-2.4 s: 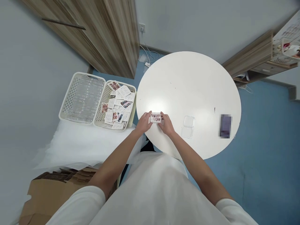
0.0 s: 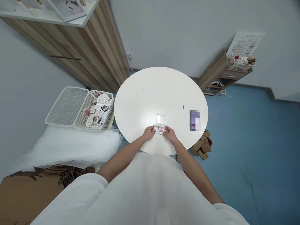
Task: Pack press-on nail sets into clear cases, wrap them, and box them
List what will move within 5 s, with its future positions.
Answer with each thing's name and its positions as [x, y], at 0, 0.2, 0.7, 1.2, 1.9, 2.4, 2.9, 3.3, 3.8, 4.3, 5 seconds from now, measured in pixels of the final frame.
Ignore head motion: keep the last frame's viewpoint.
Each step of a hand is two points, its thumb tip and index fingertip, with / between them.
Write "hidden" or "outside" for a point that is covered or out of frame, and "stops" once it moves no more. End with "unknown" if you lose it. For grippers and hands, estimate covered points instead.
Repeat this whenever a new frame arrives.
press-on nail card: [159, 129] [159, 131] [160, 132] [161, 134] [164, 133] [164, 134] [160, 134] [159, 134] [156, 131] [146, 128] [123, 112]
clear hinged plastic case: [160, 124] [159, 127] [161, 127] [162, 129] [164, 132] [164, 133] [160, 133] [159, 133] [156, 131] [146, 128] [123, 112]
right hand: [164, 133]/[165, 126] [164, 133]/[164, 127] [165, 134]/[166, 128] [169, 127]/[165, 125] [171, 130]/[167, 126] [168, 135]/[167, 132] [164, 136]/[164, 131] [163, 136]/[164, 131] [160, 134]/[164, 127] [148, 136]/[148, 127] [126, 117]/[127, 112]

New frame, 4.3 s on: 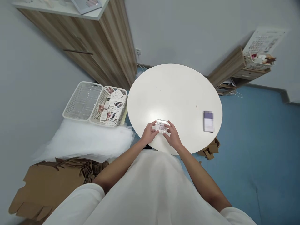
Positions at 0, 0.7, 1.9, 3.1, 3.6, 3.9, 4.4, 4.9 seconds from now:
press-on nail card: [161, 126] [137, 109] stops
clear hinged plastic case: [161, 126] [137, 109] stops
white foam wrapping sheet: hidden hidden [83, 141] [72, 141] [71, 142] [70, 142] [68, 143] [68, 142]
left hand: [159, 131]/[156, 121] [135, 115]/[134, 109] [113, 144]/[107, 141] [115, 143]/[110, 141] [115, 144]/[110, 141] [114, 143]/[109, 142] stops
right hand: [163, 134]/[164, 125] [140, 114]/[140, 109] [122, 140]/[117, 137] [108, 138]/[106, 131] [105, 134]/[105, 132] [105, 133]/[106, 132] stops

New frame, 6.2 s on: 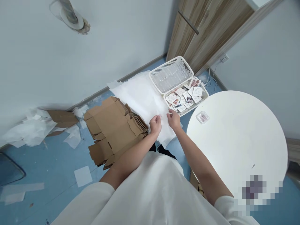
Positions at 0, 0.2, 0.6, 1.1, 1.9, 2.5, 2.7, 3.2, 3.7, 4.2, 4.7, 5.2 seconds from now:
press-on nail card: [202, 117] [202, 117] [202, 117] [202, 117] [202, 117] [202, 117] [202, 117] [203, 118] [216, 147] [214, 163] stops
clear hinged plastic case: [202, 117] [202, 117] [202, 117] [202, 117] [202, 117] [202, 117] [202, 117] [203, 118] [216, 147] [215, 162] [213, 161] [213, 162]
white foam wrapping sheet: [144, 101] [142, 99] [161, 110] [208, 140] [206, 141] [206, 141] [206, 145] [206, 145] [206, 145] [206, 145] [206, 145] [210, 146]
left hand: [159, 116]/[162, 119] [165, 119]/[166, 116] [173, 123]/[166, 115] [207, 153]/[204, 140] [208, 156]/[213, 150] [208, 152]/[211, 146] [203, 135]/[204, 125] [197, 119]/[197, 114] [211, 146]/[211, 142] [211, 164]/[212, 161] [209, 164]/[210, 160] [201, 167]/[205, 163]
right hand: [167, 113]/[167, 110] [162, 113]/[163, 107] [195, 116]/[191, 113] [237, 173]/[236, 169] [216, 171]/[219, 165] [223, 164]/[226, 159] [216, 148]/[219, 142] [205, 127]/[205, 122] [217, 158]/[218, 152] [216, 176]/[216, 168] [211, 175]/[212, 168] [209, 172]/[205, 170]

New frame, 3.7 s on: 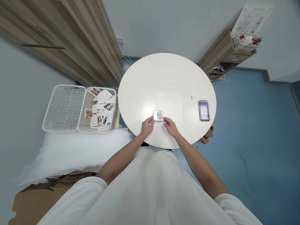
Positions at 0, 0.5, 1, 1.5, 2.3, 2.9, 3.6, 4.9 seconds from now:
press-on nail card: [159, 116] [170, 125] [170, 125] [170, 125] [170, 125] hidden hidden hidden
clear hinged plastic case: [158, 116] [171, 124] [169, 124] [169, 125] [169, 125] [168, 124] hidden hidden
white foam wrapping sheet: [163, 116] [163, 116] [163, 116] [167, 112] [166, 112] [166, 110] [165, 115] [165, 117]
left hand: [153, 120]/[153, 116] [167, 130]/[167, 126] [166, 131]/[166, 126] [164, 139]/[165, 133] [157, 126]/[158, 126] [166, 131]/[168, 127] [169, 133]/[167, 131] [162, 128]/[165, 119]
right hand: [164, 124]/[163, 117] [178, 132]/[174, 127] [175, 135]/[172, 130] [173, 135]/[171, 136] [177, 127]/[177, 129] [171, 132]/[170, 127] [173, 134]/[173, 132] [175, 127]/[173, 124]

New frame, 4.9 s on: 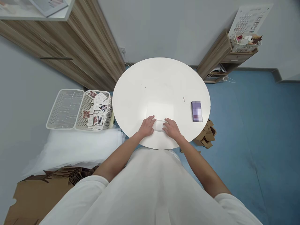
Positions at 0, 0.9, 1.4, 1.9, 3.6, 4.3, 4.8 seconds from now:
white foam wrapping sheet: [159, 119] [157, 121] [157, 122] [156, 122] [157, 126] [161, 125] [161, 126]
left hand: [152, 128]/[156, 120] [150, 125]/[149, 128] [147, 124]/[147, 121] [156, 132]/[159, 125] [152, 130]/[148, 130] [162, 134]/[164, 132] [160, 135]/[163, 130]
right hand: [165, 128]/[164, 125] [164, 124]/[164, 123] [169, 122]/[170, 120] unknown

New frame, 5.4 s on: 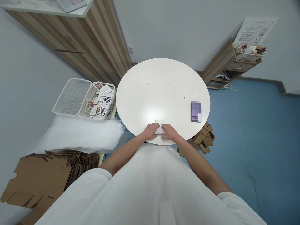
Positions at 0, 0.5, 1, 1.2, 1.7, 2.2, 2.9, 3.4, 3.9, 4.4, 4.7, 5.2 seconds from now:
white foam wrapping sheet: [160, 126] [160, 122] [161, 121] [161, 121] [139, 109] [124, 99] stops
flat brown cardboard box blank: [37, 181] [37, 181] [37, 181] [37, 181] [37, 181] [37, 181] [37, 181] [37, 181] [37, 181] [37, 181] [41, 186] [40, 183]
left hand: [157, 136]/[161, 127] [157, 125]/[156, 121] [157, 125]/[155, 120] [157, 125]/[156, 120] [137, 116]/[136, 112] [123, 106]/[121, 102] [122, 106]/[117, 102] [115, 131]/[113, 126] [66, 176]/[66, 168] [58, 194]/[48, 192] [58, 197]/[54, 191] [60, 197]/[59, 190]
right hand: [163, 135]/[161, 130] [163, 120]/[163, 120] [165, 127]/[166, 123] [163, 128]/[165, 123] [140, 118]/[145, 111] [125, 108]/[130, 101] [126, 107]/[131, 100] [122, 125]/[122, 119] [82, 159]/[74, 158] [64, 179]/[66, 171] [44, 180]/[49, 166] [37, 172]/[48, 161]

